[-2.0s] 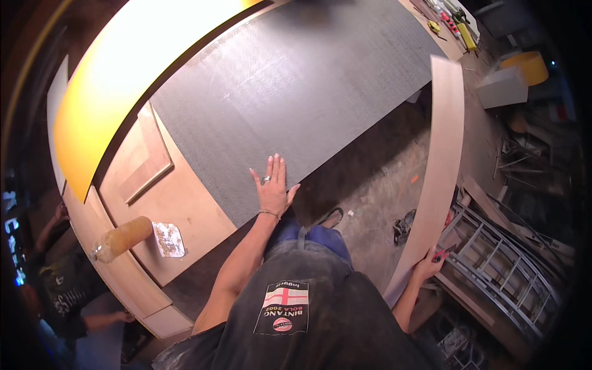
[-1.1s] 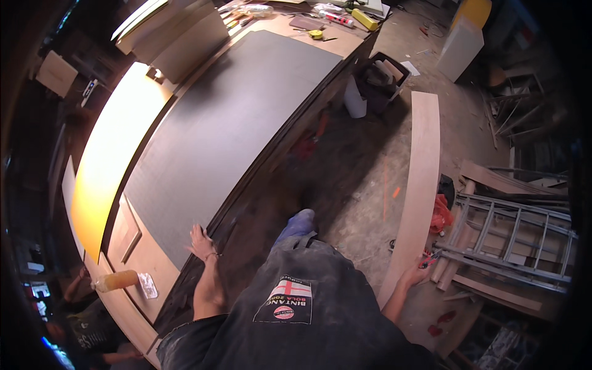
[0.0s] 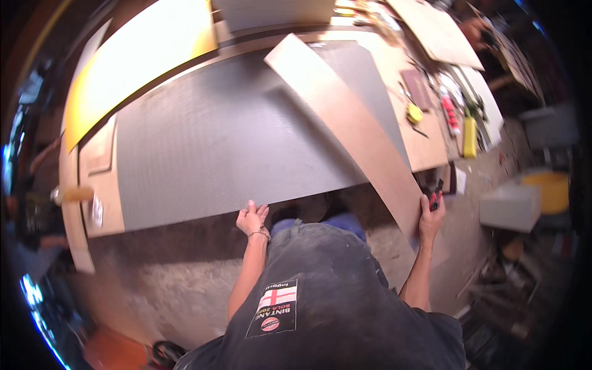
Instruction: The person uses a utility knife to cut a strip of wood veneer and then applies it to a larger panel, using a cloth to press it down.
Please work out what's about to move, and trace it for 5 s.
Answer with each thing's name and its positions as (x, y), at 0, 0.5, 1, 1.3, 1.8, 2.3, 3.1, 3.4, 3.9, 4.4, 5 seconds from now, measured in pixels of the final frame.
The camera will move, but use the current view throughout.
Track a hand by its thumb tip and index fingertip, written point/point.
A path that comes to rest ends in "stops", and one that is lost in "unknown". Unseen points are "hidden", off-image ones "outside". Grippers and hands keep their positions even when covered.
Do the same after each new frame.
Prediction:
long light plywood strip: (359, 131) (272, 108) (249, 105) (249, 106) (249, 107) (254, 108) stops
large gray laminate sheet: (259, 134) (252, 154) (227, 157) (225, 157) (233, 155) (258, 154) (265, 143) (248, 145) (216, 156) (209, 158) (222, 159)
red utility knife: (436, 196) (314, 75) (291, 67) (296, 68) (313, 88) (362, 140) (394, 178) (367, 207) (297, 216) stops
left hand: (250, 200)/(253, 207) (259, 210)/(262, 216) (224, 222)/(227, 226) (184, 234)/(187, 236) (170, 235)/(176, 235) (164, 236)/(172, 238) (154, 234)/(160, 240) (151, 233)/(155, 236) (129, 226)/(132, 226) (131, 201)/(134, 198) (132, 209)/(135, 203)
right hand: (424, 196)/(432, 193) (311, 87)/(318, 81) (287, 78)/(295, 75) (289, 78)/(298, 75) (305, 99)/(311, 96) (351, 146)/(357, 147) (384, 174)/(387, 177) (363, 195)/(367, 199) (294, 203)/(298, 206) (293, 199)/(300, 201) (295, 203)/(299, 207)

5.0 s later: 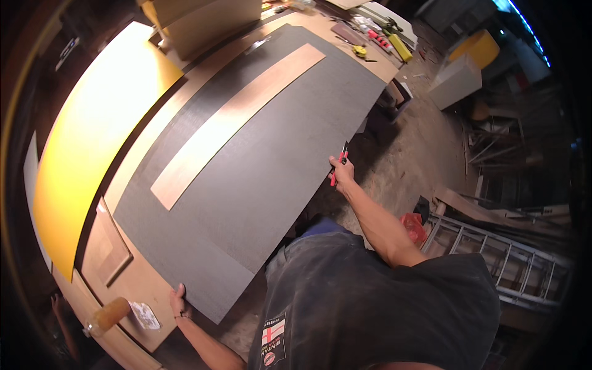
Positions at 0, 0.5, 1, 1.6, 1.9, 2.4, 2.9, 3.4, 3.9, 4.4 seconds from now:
long light plywood strip: (231, 116) (231, 116) (231, 116) (231, 116) (231, 116) (231, 116) (231, 116) (245, 146) (269, 149) (325, 103)
large gray laminate sheet: (250, 162) (264, 144) (271, 127) (275, 127) (272, 126) (265, 124) (255, 129) (249, 155) (227, 160) (211, 182)
red utility knife: (340, 163) (369, 125) (373, 126) (373, 122) (371, 119) (377, 109) (362, 100) (253, 123) (259, 119) (354, 118)
left hand: (182, 284)/(180, 276) (158, 255)/(142, 266) (160, 163)/(146, 153) (157, 145)/(142, 151) (155, 143)/(143, 148) (146, 140)/(136, 145) (139, 151)/(130, 158) (150, 154)/(143, 155) (136, 211)/(121, 211) (214, 302)/(213, 302)
right hand: (330, 158)/(334, 160) (364, 115)/(365, 119) (366, 117)/(366, 121) (369, 113)/(370, 119) (366, 110)/(366, 115) (367, 106)/(368, 112) (354, 98)/(357, 105) (263, 128)/(246, 107) (269, 107)/(267, 107) (347, 123)/(357, 125)

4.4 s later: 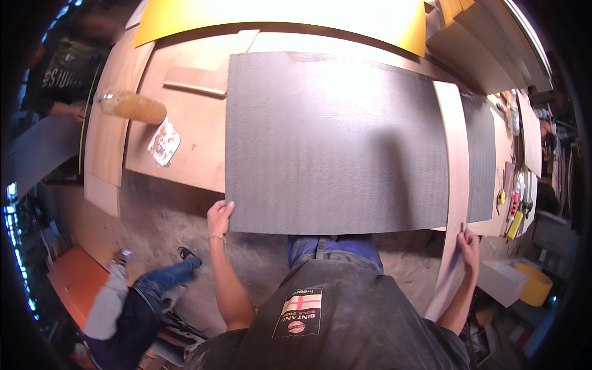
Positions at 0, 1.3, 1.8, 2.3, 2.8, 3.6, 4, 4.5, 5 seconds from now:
long light plywood strip: (459, 199) (447, 224) (433, 243) (433, 251) (428, 258) (431, 239) (451, 246) (480, 195) (521, 168)
large gray laminate sheet: (361, 143) (359, 143) (358, 165) (331, 186) (312, 203) (309, 221) (327, 218) (360, 207) (372, 182)
red utility knife: (466, 236) (439, 237) (431, 252) (432, 258) (430, 251) (432, 223) (449, 241) (482, 191) (522, 162)
left hand: (232, 204)/(229, 201) (270, 259)/(270, 247) (257, 240)/(253, 226) (260, 311)/(245, 300) (298, 354)/(284, 345) (362, 363)/(348, 358) (394, 350)/(382, 345) (461, 304)/(455, 298) (487, 238)/(484, 230)
right hand: (460, 233)/(461, 241) (441, 234)/(432, 227) (436, 242)/(432, 243) (425, 263)/(424, 253) (424, 256)/(421, 251) (429, 227)/(425, 226) (451, 233)/(441, 235) (482, 190)/(467, 187) (521, 163)/(512, 156)

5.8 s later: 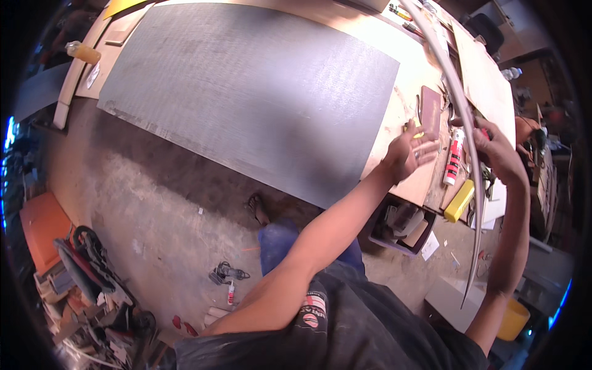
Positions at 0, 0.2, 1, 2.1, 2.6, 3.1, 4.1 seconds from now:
long light plywood strip: (465, 116) (353, 140) (197, 113) (203, 121) (206, 125) (187, 98) (228, 122)
red utility knife: (483, 134) (393, 160) (260, 139) (258, 130) (260, 131) (257, 132) (336, 166)
left hand: (404, 120)/(419, 129) (291, 167)/(341, 156) (159, 101)/(170, 101) unknown
right hand: (470, 130)/(457, 123) (381, 170)/(386, 156) (263, 161)/(274, 110) (260, 146)/(269, 101) (261, 149)/(271, 103) (255, 150)/(275, 108) (318, 157)/(329, 161)

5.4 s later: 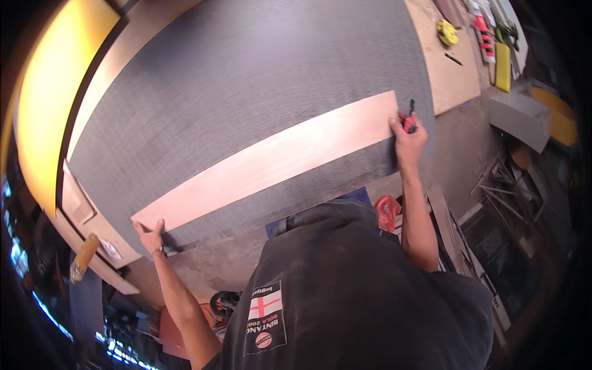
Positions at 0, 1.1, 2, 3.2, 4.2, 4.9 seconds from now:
long light plywood strip: (266, 162) (233, 175) (232, 175) (271, 161) (236, 180) (210, 195)
red utility knife: (410, 118) (425, 110) (428, 109) (403, 105) (198, 150) (138, 213)
left hand: (160, 220)/(136, 222) (172, 214)/(140, 220) (171, 213)/(141, 220) (220, 179)/(174, 200) (227, 173)/(173, 201) (223, 175)/(174, 198)
right hand: (393, 119)/(400, 114) (409, 108)/(413, 103) (413, 108)/(416, 102) (391, 118)/(401, 111) (218, 158)/(216, 145) (146, 207)/(146, 202)

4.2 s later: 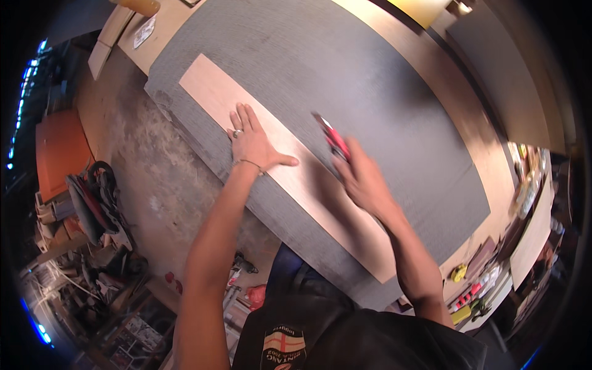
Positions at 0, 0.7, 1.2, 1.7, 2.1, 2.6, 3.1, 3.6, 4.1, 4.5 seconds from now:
long light plywood strip: (291, 171) (268, 150) (277, 149) (284, 162) (292, 170) (299, 177) (316, 194) (327, 208) (326, 208) (309, 185)
red utility knife: (333, 137) (212, 63) (216, 66) (259, 104) (317, 159) (356, 202) (351, 196) (378, 231) (398, 253) (396, 195)
left hand: (293, 159)/(243, 106) (293, 158)/(248, 106) (293, 158)/(250, 109) (292, 155)/(248, 106) (292, 159)/(248, 106) (289, 157)/(246, 106) (322, 184)/(284, 143) (325, 187)/(281, 143) stops
right hand: (336, 162)/(341, 153) (223, 72)/(227, 70) (225, 75)/(232, 74) (272, 117)/(280, 115) (328, 175)/(338, 173) (366, 220)/(375, 217) (363, 211)/(368, 211) (388, 246)/(394, 246) (402, 268)/(410, 265) (392, 215)/(401, 207)

